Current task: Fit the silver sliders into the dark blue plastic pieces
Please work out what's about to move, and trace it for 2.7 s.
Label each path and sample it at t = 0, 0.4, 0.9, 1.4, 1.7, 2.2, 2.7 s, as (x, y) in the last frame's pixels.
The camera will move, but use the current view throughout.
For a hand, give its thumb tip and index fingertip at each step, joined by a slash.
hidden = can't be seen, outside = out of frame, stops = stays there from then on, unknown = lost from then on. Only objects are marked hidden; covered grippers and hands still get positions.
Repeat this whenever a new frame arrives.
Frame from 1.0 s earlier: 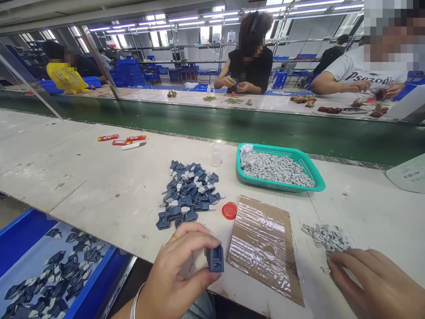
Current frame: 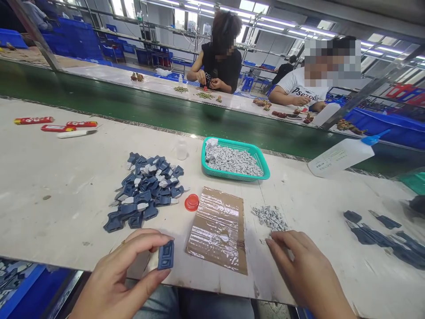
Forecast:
dark blue plastic piece: (165, 255) (167, 258) (170, 261) (171, 267) (172, 270) (172, 273) (167, 271)
small silver slider: hidden hidden hidden hidden (267, 249) (237, 243) (223, 237)
left hand: (158, 262)/(162, 239) (161, 270)/(164, 243) (168, 273)/(170, 244) unknown
right hand: (272, 239)/(273, 239) (279, 243)/(269, 241) (269, 241)/(267, 243) (272, 252)/(266, 249) (274, 258)/(267, 252) (248, 249)/(241, 246) (228, 239)/(223, 239)

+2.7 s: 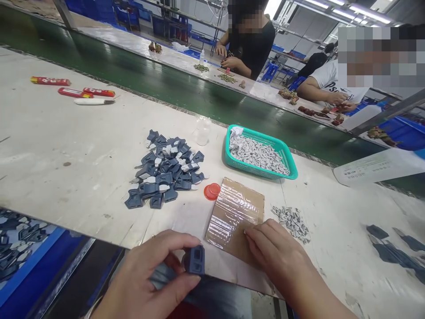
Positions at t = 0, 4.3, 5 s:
dark blue plastic piece: (195, 260) (76, 180) (76, 180)
dark blue plastic piece: (133, 200) (158, 231) (187, 262)
left hand: (190, 270)/(199, 243) (155, 237)/(150, 214) (190, 274)/(188, 243)
right hand: (252, 234)/(245, 233) (287, 257)/(276, 248) outside/(282, 297)

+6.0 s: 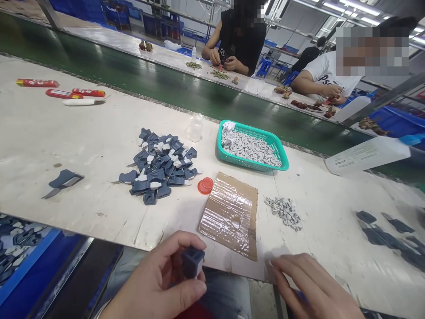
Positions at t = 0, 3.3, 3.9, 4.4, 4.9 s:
dark blue plastic piece: (193, 262) hidden (78, 190) stops
dark blue plastic piece: (140, 187) (140, 187) (139, 188) (123, 194) (153, 228)

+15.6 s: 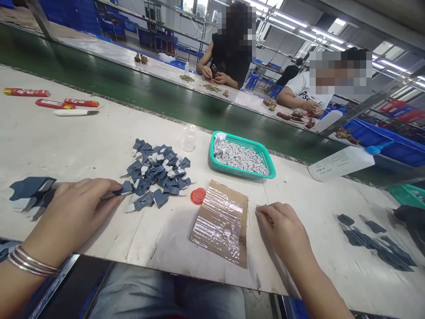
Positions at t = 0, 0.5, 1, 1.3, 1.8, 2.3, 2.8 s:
dark blue plastic piece: (124, 188) (111, 189) (144, 224) (171, 246) (182, 258) (187, 262) (189, 266)
left hand: (120, 196)/(118, 190) (109, 196)/(112, 176) (144, 234)/(145, 211) (164, 254)/(171, 232) (177, 264)/(184, 241) (182, 267)/(189, 244) (186, 277)/(190, 251)
right hand: (262, 210)/(257, 212) (264, 224)/(256, 220) (268, 227)/(260, 236) (260, 220)/(258, 230) (267, 254)/(257, 245) (263, 248)/(256, 245) (262, 248)/(259, 245)

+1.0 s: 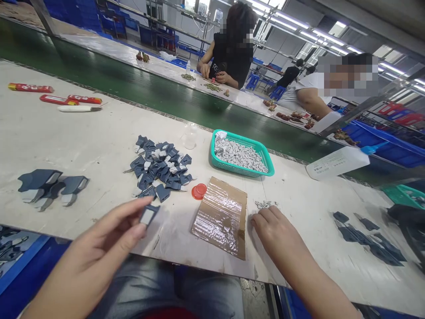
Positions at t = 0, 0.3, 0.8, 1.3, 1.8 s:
dark blue plastic piece: (148, 215) (174, 236) (185, 247) (190, 250) (192, 255)
left hand: (149, 224)/(149, 204) (168, 243)/(174, 223) (180, 252)/(187, 232) (185, 255)/(191, 235) (189, 264)/(192, 241)
right hand: (266, 222)/(258, 230) (259, 216)/(257, 225) (265, 247)/(255, 239) (261, 241)/(254, 238) (260, 241)/(257, 239)

